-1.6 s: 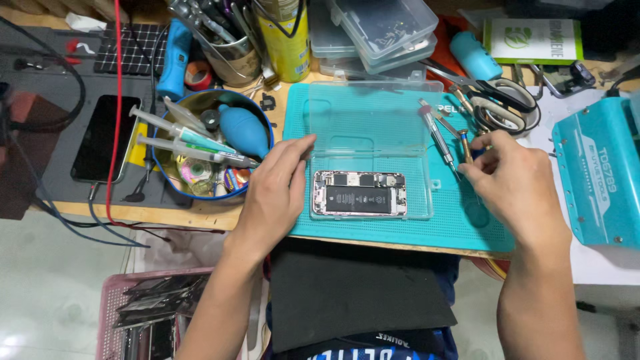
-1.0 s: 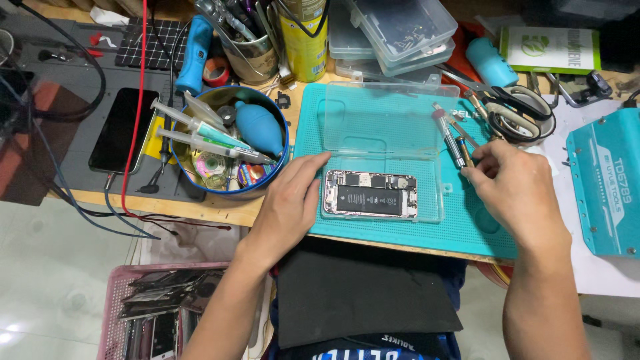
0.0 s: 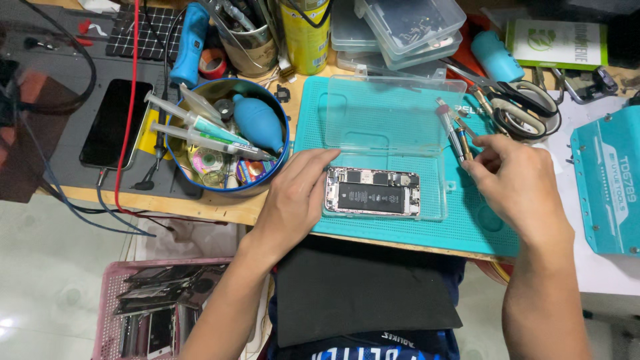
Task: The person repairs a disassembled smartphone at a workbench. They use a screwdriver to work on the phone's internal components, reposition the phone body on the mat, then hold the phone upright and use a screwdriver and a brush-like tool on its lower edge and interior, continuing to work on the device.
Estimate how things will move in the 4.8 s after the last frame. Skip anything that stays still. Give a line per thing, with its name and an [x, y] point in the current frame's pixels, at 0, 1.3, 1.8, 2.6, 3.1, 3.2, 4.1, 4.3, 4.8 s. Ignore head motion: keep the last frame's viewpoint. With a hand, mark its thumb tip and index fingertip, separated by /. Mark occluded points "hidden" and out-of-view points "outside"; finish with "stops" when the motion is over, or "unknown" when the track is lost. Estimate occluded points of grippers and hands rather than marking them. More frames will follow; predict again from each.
dark brown precision screwdriver: hidden hidden hidden [418, 144] [439, 161] [441, 164] [415, 167] [405, 163] [405, 151]
gold precision screwdriver: [466, 149] [484, 167] [476, 175] [508, 179] stops
left hand: [321, 175]/[333, 150] [453, 172]/[453, 159] [459, 158]/[445, 141] [363, 172]/[353, 141] [385, 224]/[370, 159] [398, 226]/[385, 164] [405, 224]/[391, 158] [405, 222]/[391, 157] [393, 205]/[384, 140]
right hand: [468, 164]/[477, 143] [483, 180]/[488, 176] [469, 177]/[476, 177] [407, 157]/[414, 136] [429, 169]/[449, 127] [433, 173]/[454, 134] [408, 174]/[418, 140] [392, 176]/[407, 139] [393, 161]/[404, 125]

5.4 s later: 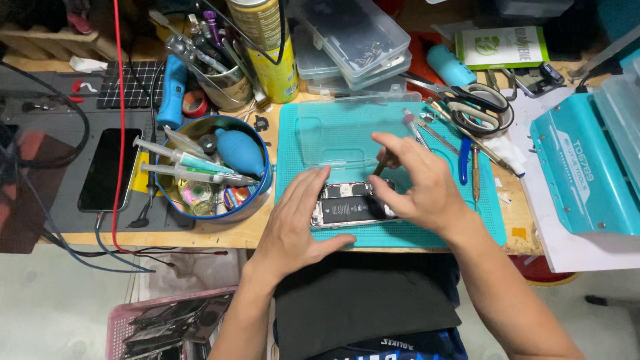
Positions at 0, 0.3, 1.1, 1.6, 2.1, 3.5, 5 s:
dark brown precision screwdriver: [382, 165] [386, 161] [386, 162] [390, 161] [414, 138] [403, 168] [394, 164]
left hand: [352, 239]/[327, 165] [367, 233]/[346, 156] [378, 229]/[362, 155] [377, 227]/[361, 154] [376, 223]/[357, 154] [398, 231]/[392, 155] [393, 227]/[386, 154]
right hand: [378, 176]/[376, 136] [375, 177]/[384, 131] [380, 180]/[382, 134] [380, 180]/[391, 128] [409, 144]/[407, 140] [403, 177]/[408, 142] [393, 169]/[390, 141]

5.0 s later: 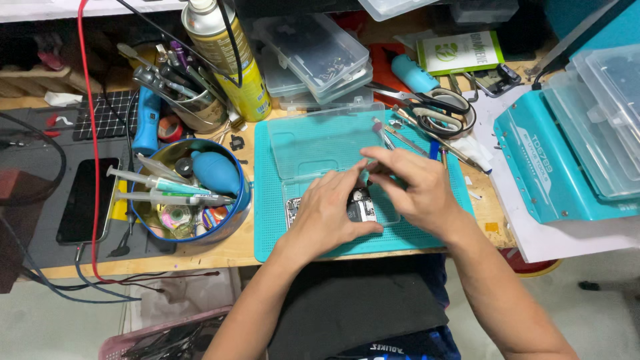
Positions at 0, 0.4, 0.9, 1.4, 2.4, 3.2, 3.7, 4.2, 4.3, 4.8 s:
dark brown precision screwdriver: [371, 171] [377, 164] [378, 167] [375, 171] [387, 161] [366, 184] [363, 185] [366, 185] [367, 185] [369, 179]
left hand: [378, 232]/[364, 162] [379, 231]/[362, 159] [379, 230]/[360, 157] [375, 227]/[358, 159] [370, 222]/[355, 177] [369, 226]/[352, 171] [368, 225]/[352, 171] [367, 223]/[354, 184] [368, 226]/[352, 195] [369, 224]/[352, 178]
right hand: [371, 176]/[364, 149] [370, 174]/[369, 138] [371, 178]/[368, 138] [372, 186]/[363, 146] [384, 162]/[381, 158] [365, 194]/[361, 157] [361, 194]/[359, 162] [354, 196]/[359, 166] [357, 191]/[357, 168] [360, 190]/[358, 155]

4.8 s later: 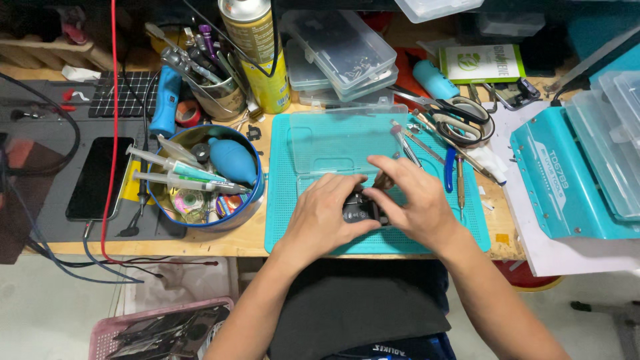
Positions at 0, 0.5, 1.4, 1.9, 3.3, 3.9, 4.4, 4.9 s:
dark brown precision screwdriver: [380, 181] [375, 183] [375, 183] [380, 183] [390, 190] [380, 191] stops
right hand: [370, 191]/[372, 156] [376, 197]/[366, 161] [373, 200]/[368, 160] [371, 202]/[376, 155] [385, 200]/[390, 161] [377, 199]/[372, 171] [383, 203]/[372, 166] [379, 201]/[379, 161]

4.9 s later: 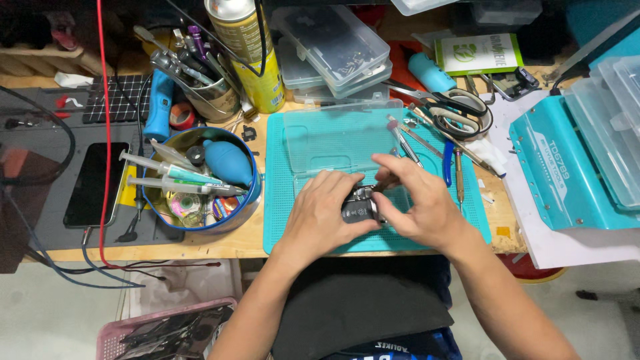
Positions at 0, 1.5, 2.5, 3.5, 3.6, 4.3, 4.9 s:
dark brown precision screwdriver: [383, 184] [388, 182] [404, 176] [407, 182] [404, 182] [394, 188] [383, 188]
left hand: [376, 227]/[361, 176] [347, 235]/[336, 179] [372, 230]/[369, 175] [376, 230]/[372, 172] stops
right hand: [378, 198]/[377, 157] [380, 200]/[379, 156] [393, 191]/[414, 138] [398, 188]/[400, 157] [396, 190]/[405, 153] [385, 196]/[388, 162] [380, 201]/[370, 172]

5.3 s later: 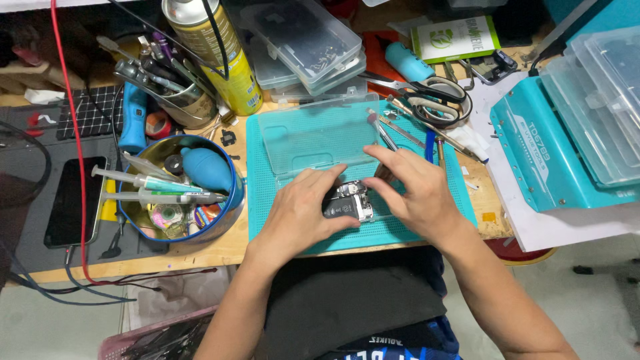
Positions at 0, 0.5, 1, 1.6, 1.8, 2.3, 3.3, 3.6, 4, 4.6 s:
dark brown precision screwdriver: [382, 172] [379, 174] [375, 176] [385, 174] [382, 177] [378, 178] [387, 161] [389, 180] [384, 187] [380, 186]
left hand: [355, 225]/[343, 166] [355, 223]/[343, 164] [357, 223]/[343, 163] [359, 224]/[344, 165] [360, 225]/[345, 165] [361, 224]/[346, 165] [339, 221]/[321, 172] [358, 226]/[347, 170] stops
right hand: [370, 182]/[370, 146] [369, 186]/[364, 150] [373, 193]/[359, 155] [374, 185]/[375, 142] [371, 189]/[372, 147] [372, 193]/[370, 147] [379, 167]/[381, 159] [382, 193]/[386, 151] [379, 199]/[376, 163] [368, 196]/[372, 161]

